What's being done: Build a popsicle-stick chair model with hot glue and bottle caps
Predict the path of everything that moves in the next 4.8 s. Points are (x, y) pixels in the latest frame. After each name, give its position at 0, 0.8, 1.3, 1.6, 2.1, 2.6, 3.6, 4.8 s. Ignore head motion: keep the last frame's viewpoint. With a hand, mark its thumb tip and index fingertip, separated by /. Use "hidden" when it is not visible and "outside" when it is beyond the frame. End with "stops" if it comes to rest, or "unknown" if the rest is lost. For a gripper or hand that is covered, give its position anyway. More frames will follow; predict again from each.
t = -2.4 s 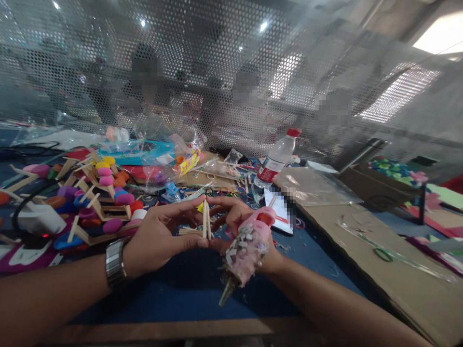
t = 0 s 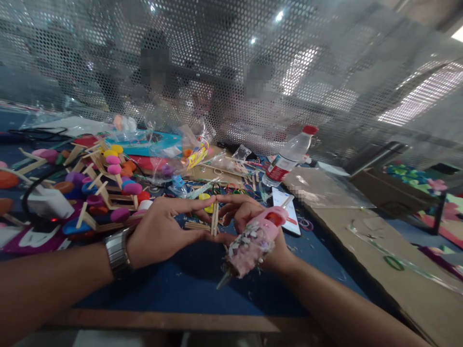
pink hot glue gun: (253, 245) (259, 239) (260, 239) (259, 241) (258, 244) (258, 244) (260, 238) (254, 235)
glued popsicle-stick panel: (215, 218) (217, 216) (217, 216) (217, 216) (218, 216) (217, 217) (218, 218) (202, 201)
left hand: (208, 229)/(218, 201) (212, 226)/(221, 214) (213, 228)/(216, 194) (213, 228)/(219, 194) (214, 232)/(221, 198) (216, 232)/(221, 199) (218, 238)/(222, 197) (204, 213)/(204, 189)
right hand: (215, 239)/(244, 235) (217, 236)/(245, 231) (217, 236)/(244, 232) (217, 236)/(244, 233) (216, 235)/(246, 235) (216, 237)/(246, 235) (218, 239)/(246, 232) (228, 240)/(240, 226)

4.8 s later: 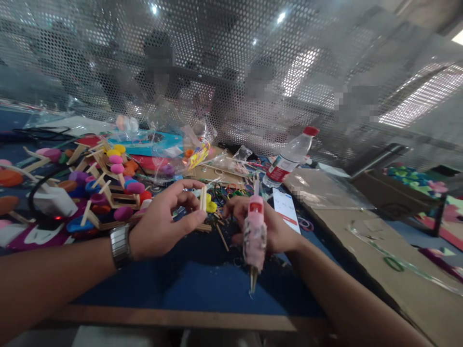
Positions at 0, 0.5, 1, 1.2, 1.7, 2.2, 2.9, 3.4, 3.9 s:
pink hot glue gun: (255, 234) (253, 209) stops
glued popsicle-stick panel: (203, 200) (212, 211) (215, 217) stops
left hand: (206, 212)/(205, 189) (216, 230)/(211, 194) (219, 238)/(214, 200) (219, 239)/(215, 200) (218, 240)/(215, 201) (219, 241)/(216, 200) stops
right hand: (230, 239)/(242, 225) (229, 224)/(244, 205) (229, 220)/(240, 207) (231, 219)/(239, 206) (229, 219)/(239, 207) (228, 218)/(239, 208) (230, 216)/(239, 213) (230, 216)/(240, 213) (233, 216)/(240, 214)

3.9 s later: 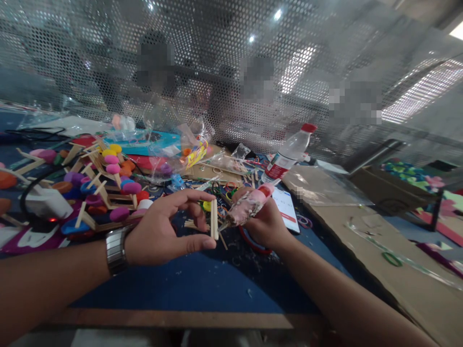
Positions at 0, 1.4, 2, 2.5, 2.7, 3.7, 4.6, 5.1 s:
pink hot glue gun: (249, 205) (250, 203) (250, 202) (250, 201) (251, 201) (252, 199) (253, 197) (255, 196)
glued popsicle-stick panel: (214, 220) (215, 223) (215, 224) (215, 225) (216, 226) stops
left hand: (216, 244)/(214, 200) (217, 249)/(215, 201) (217, 252)/(216, 203) (218, 253)/(217, 203) (218, 254)/(217, 205) (217, 257)/(219, 205) stops
right hand: (231, 215)/(238, 213) (232, 212)/(239, 215) (231, 210)/(239, 213) (231, 209)/(240, 212) (231, 209)/(240, 213) (231, 209)/(240, 209) (236, 209)/(242, 208) (239, 208)/(244, 205)

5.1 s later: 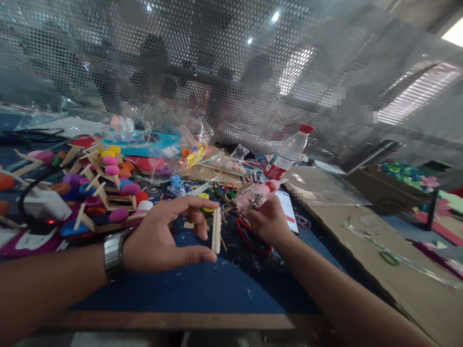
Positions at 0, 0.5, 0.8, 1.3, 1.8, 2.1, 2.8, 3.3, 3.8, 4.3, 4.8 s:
pink hot glue gun: (254, 197) (254, 195) (255, 194) (255, 193) (257, 190) (258, 208) (234, 243) (228, 246) (230, 247) (279, 240) (275, 253)
glued popsicle-stick panel: (216, 230) (216, 230) (216, 229) (216, 227) (215, 225) (207, 205) (206, 202) (206, 203) (206, 203) (212, 213) (216, 224)
single popsicle stick: (224, 244) (224, 244) (224, 244) (224, 244) (224, 244) (224, 244) (224, 244) (215, 236) (216, 236) (226, 219) (222, 222)
left hand: (217, 260)/(219, 208) (217, 257)/(218, 207) (217, 257)/(218, 208) (217, 253)/(218, 206) (216, 250)/(218, 204) (207, 227)/(205, 186) (207, 220)/(202, 184) (208, 222)/(203, 185) (209, 221)/(204, 184) (213, 231)/(211, 195) (218, 243)/(217, 202)
right hand: (238, 209)/(243, 206) (238, 207)/(242, 205) (239, 206)/(242, 203) (239, 206)/(245, 205) (237, 202)/(244, 202) (229, 219)/(246, 205) (230, 245)/(220, 234) (224, 247)/(219, 237) (227, 248)/(223, 237) (229, 238)/(251, 224) (226, 244)/(251, 230)

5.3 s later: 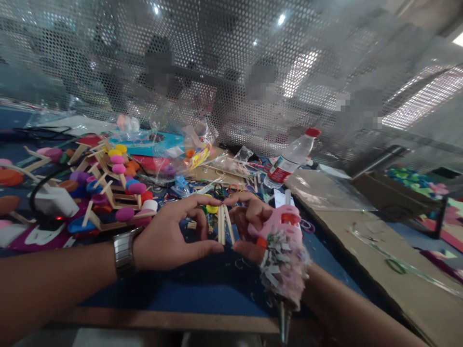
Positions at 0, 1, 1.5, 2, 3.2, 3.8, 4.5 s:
pink hot glue gun: (284, 260) (275, 261) (272, 260) (271, 260) (271, 260) (269, 252) (262, 228)
glued popsicle-stick panel: (221, 226) (221, 226) (222, 226) (221, 226) (221, 226) (221, 223) (219, 214)
left hand: (223, 244)/(222, 204) (223, 246)/(220, 205) (222, 246)/(221, 206) (222, 246)/(218, 205) (222, 246)/(219, 206) (222, 243)/(220, 205) (220, 225)/(217, 209)
right hand: (229, 247)/(255, 233) (224, 252)/(248, 233) (225, 253)/(249, 233) (225, 254)/(249, 234) (224, 248)/(249, 235) (224, 248)/(250, 232) (225, 224)/(246, 221)

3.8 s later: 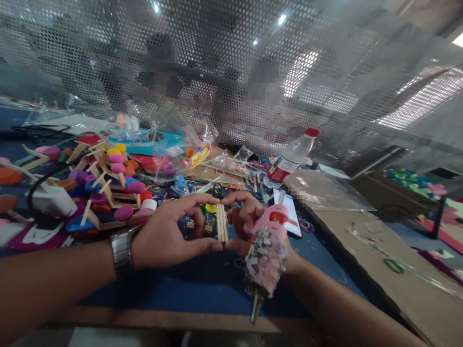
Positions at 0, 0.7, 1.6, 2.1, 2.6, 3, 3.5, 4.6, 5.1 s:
pink hot glue gun: (268, 252) (261, 228) (257, 225) (256, 226) (254, 224) (268, 204) (271, 201) stops
glued popsicle-stick panel: (221, 223) (218, 214) (218, 217) (217, 217) (216, 217) (213, 206) (209, 228) (214, 243) (216, 250)
left hand: (221, 242)/(220, 205) (220, 224)/(216, 208) (221, 232)/(215, 208) (221, 233)/(212, 205) (220, 232)/(212, 205) (212, 220)/(209, 192) (200, 239)/(210, 212) (204, 256)/(221, 229) (206, 265)/(222, 236)
right hand: (223, 248)/(249, 232) (225, 223)/(246, 220) (222, 232)/(244, 218) (219, 236)/(242, 219) (219, 235)/(241, 218) (234, 207)/(251, 207) (236, 203)/(251, 201) stops

